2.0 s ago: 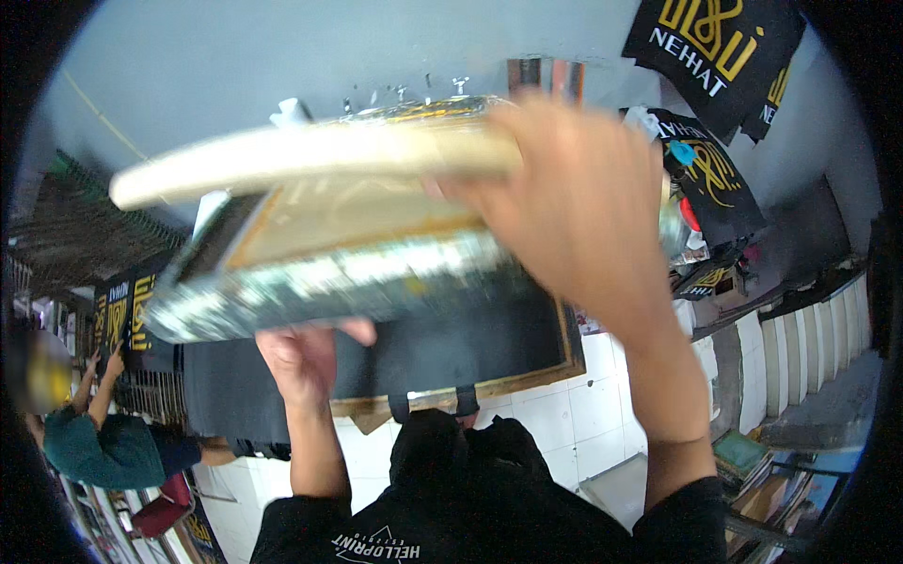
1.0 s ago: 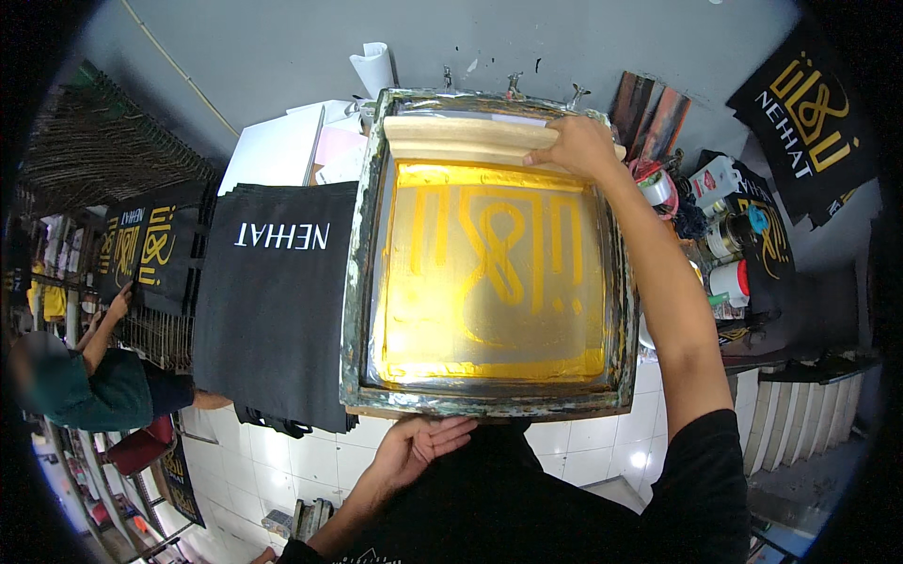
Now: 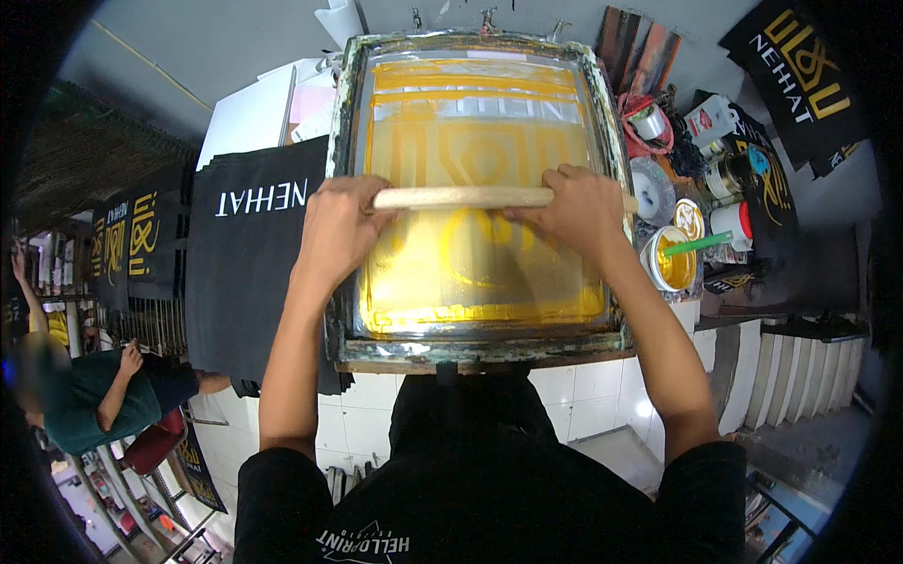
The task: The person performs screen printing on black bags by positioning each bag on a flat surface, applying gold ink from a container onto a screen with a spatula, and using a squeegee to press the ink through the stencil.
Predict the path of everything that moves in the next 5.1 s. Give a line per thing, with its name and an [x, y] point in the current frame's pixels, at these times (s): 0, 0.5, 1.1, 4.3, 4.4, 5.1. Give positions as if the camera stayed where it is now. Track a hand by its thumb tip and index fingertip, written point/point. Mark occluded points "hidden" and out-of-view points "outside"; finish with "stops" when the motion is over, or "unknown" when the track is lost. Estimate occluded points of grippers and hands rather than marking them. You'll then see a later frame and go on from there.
screen printing frame: [477, 197] [477, 197] [443, 133] hidden outside [477, 188]
wooden squeegee: [487, 199] [488, 324] [469, 45] hidden hidden [493, 328]
black NEHHAT bag: hidden hidden [477, 290] [136, 235] stops
black NEHHAT bag: [254, 261] [254, 261] [254, 261] [518, 209] [57, 361] [57, 361]
left hand: [396, 212]/[386, 191] [401, 360]/[374, 299] [305, 220]/[274, 203] [594, 110]/[544, 53] [592, 84]/[555, 46] [441, 366]/[450, 360]
right hand: [508, 219]/[552, 193] [544, 328]/[556, 314] [729, 138]/[757, 120] unknown

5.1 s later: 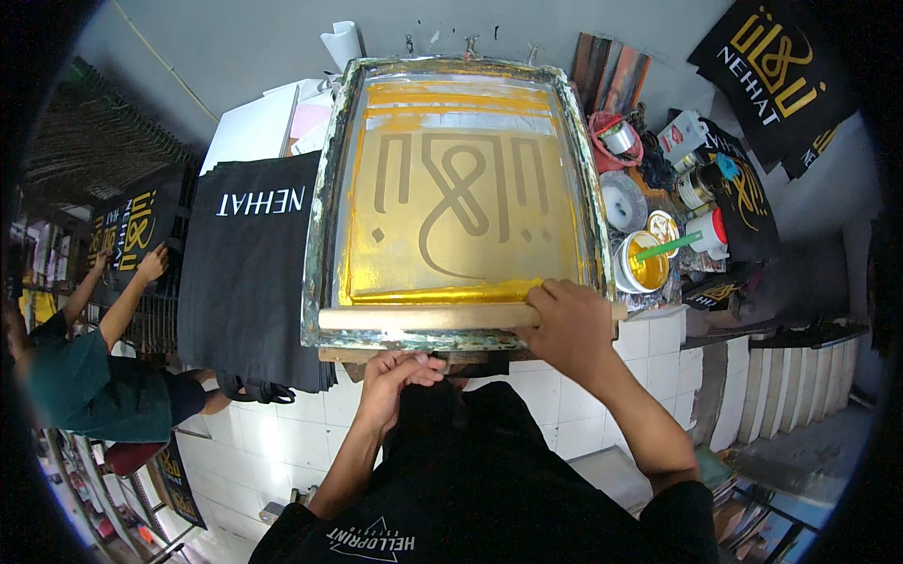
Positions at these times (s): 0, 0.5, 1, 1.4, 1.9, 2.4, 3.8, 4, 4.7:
screen printing frame: [459, 200] [456, 207] [459, 203] [459, 203] [459, 203] [462, 186] hidden [447, 4] outside
wooden squeegee: [468, 317] [456, 115] [455, 111] [459, 156] [463, 295] [457, 321] hidden hidden hidden
black NEHHAT bag: [247, 268] [247, 268] [247, 268] [247, 268] [247, 268] [247, 268] [243, 266] [249, 267] [449, 243]
left hand: [420, 358]/[429, 355] [411, 360]/[433, 352] [389, 127]/[382, 107] [388, 166]/[378, 150] [377, 304]/[367, 283] [350, 346]/[254, 295] [286, 270]/[291, 273] [297, 264]/[309, 265] [545, 167]/[504, 117]
right hand: [517, 326]/[536, 305] [489, 134]/[508, 110] [475, 135]/[513, 117] [483, 174]/[517, 156] [506, 303]/[526, 285] [542, 322]/[540, 295] unknown

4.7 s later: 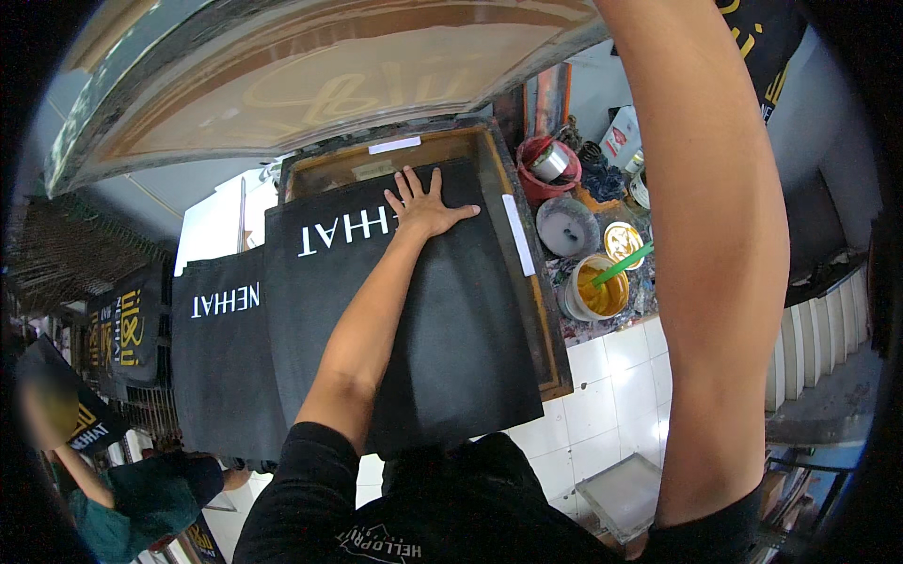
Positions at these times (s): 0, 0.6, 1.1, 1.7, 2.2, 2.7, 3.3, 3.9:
screen printing frame: [317, 78] [317, 81] [317, 85] [400, 267] [403, 270] stops
wooden squeegee: hidden hidden outside [408, 385] [380, 205] [380, 177] [384, 264] [416, 389]
black NEHHAT bag: [402, 310] [426, 273] [142, 282] stops
left hand: [478, 215]/[431, 172] [489, 191]/[437, 149] [450, 138]/[431, 122] [378, 428]/[390, 423] [379, 433]/[395, 419] [315, 242]/[302, 214] [323, 286]/[314, 271] [344, 426]/[282, 368]

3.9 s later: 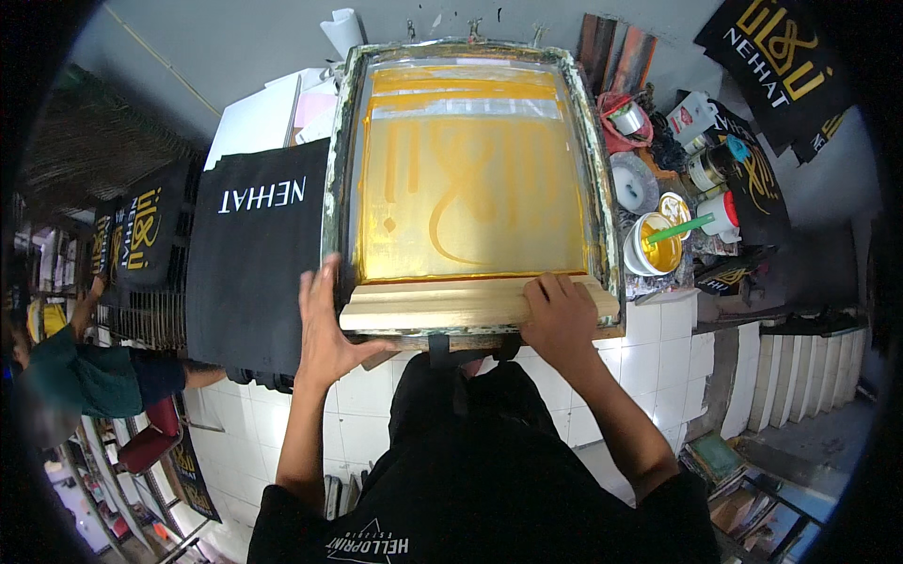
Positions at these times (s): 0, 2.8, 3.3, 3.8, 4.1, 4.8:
screen printing frame: [473, 190] hidden hidden outside [467, 152] [466, 183]
wooden squeegee: [477, 305] hidden hidden hidden [493, 93] [482, 294]
black NEHHAT bag: [254, 257] [465, 221] [476, 206] [494, 198] [494, 198] hidden
left hand: [392, 337]/[334, 262] [563, 147]/[524, 92] [565, 133]/[520, 81] [577, 94]/[531, 55] [348, 275]/[382, 237] [430, 342]/[438, 341]

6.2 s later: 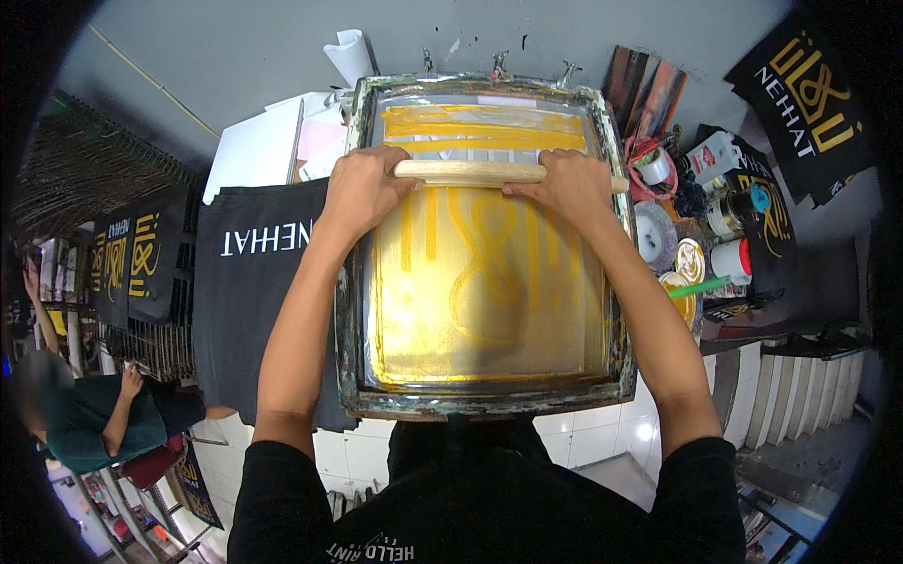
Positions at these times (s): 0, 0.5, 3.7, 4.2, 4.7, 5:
screen printing frame: [485, 243] [485, 243] hidden hidden hidden [529, 268]
wooden squeegee: [487, 173] [493, 305] hidden hidden hidden [536, 260]
black NEHHAT bag: [261, 299] [261, 299] [479, 273] [499, 256] [493, 358] [493, 358]
left hand: [416, 183]/[405, 162] [408, 317]/[400, 297] [580, 192]/[540, 129] [590, 174]/[538, 115] [607, 140]/[553, 97] [411, 414]/[440, 369]
right hand: [508, 194]/[551, 174] [527, 314]/[554, 291] unknown

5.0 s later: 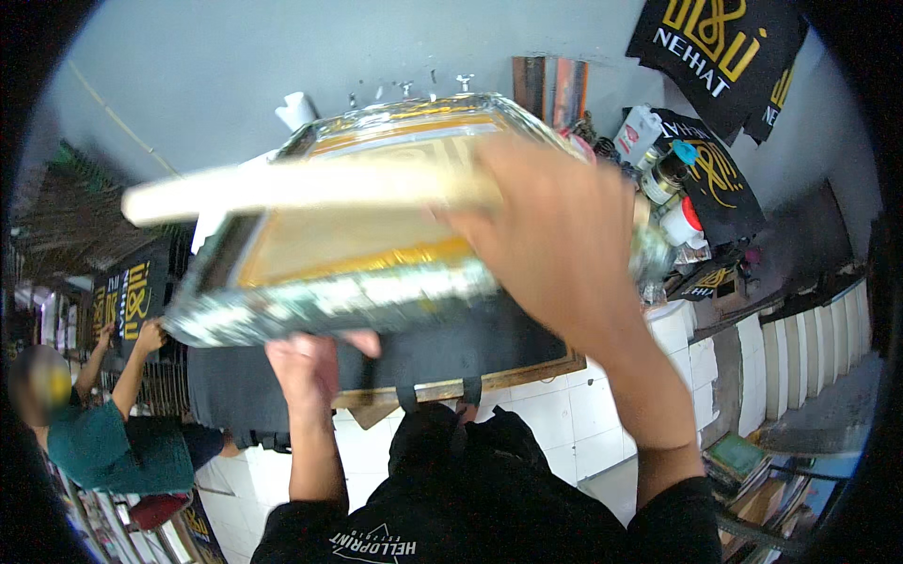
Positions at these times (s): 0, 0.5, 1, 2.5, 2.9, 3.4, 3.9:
screen printing frame: [402, 226] [413, 247] [416, 249] [413, 252] [413, 252] [376, 204] [367, 59]
wooden squeegee: [353, 188] [425, 311] [417, 280] [410, 271] [433, 358] [343, 256] hidden
black NEHHAT bag: [451, 350] [451, 350] [451, 350] [451, 350] [451, 350] [451, 350] [359, 284]
left hand: [311, 334]/[343, 312] [395, 393]/[407, 394] [393, 404]/[408, 398] [345, 288]/[336, 274] [362, 392]/[316, 336] [257, 347]/[178, 318] [252, 318]/[249, 321]
right hand: [457, 205]/[492, 178] [468, 328]/[487, 303] [455, 280]/[464, 259] [440, 282]/[474, 256] [479, 360]/[481, 344] [502, 243]/[496, 209] outside

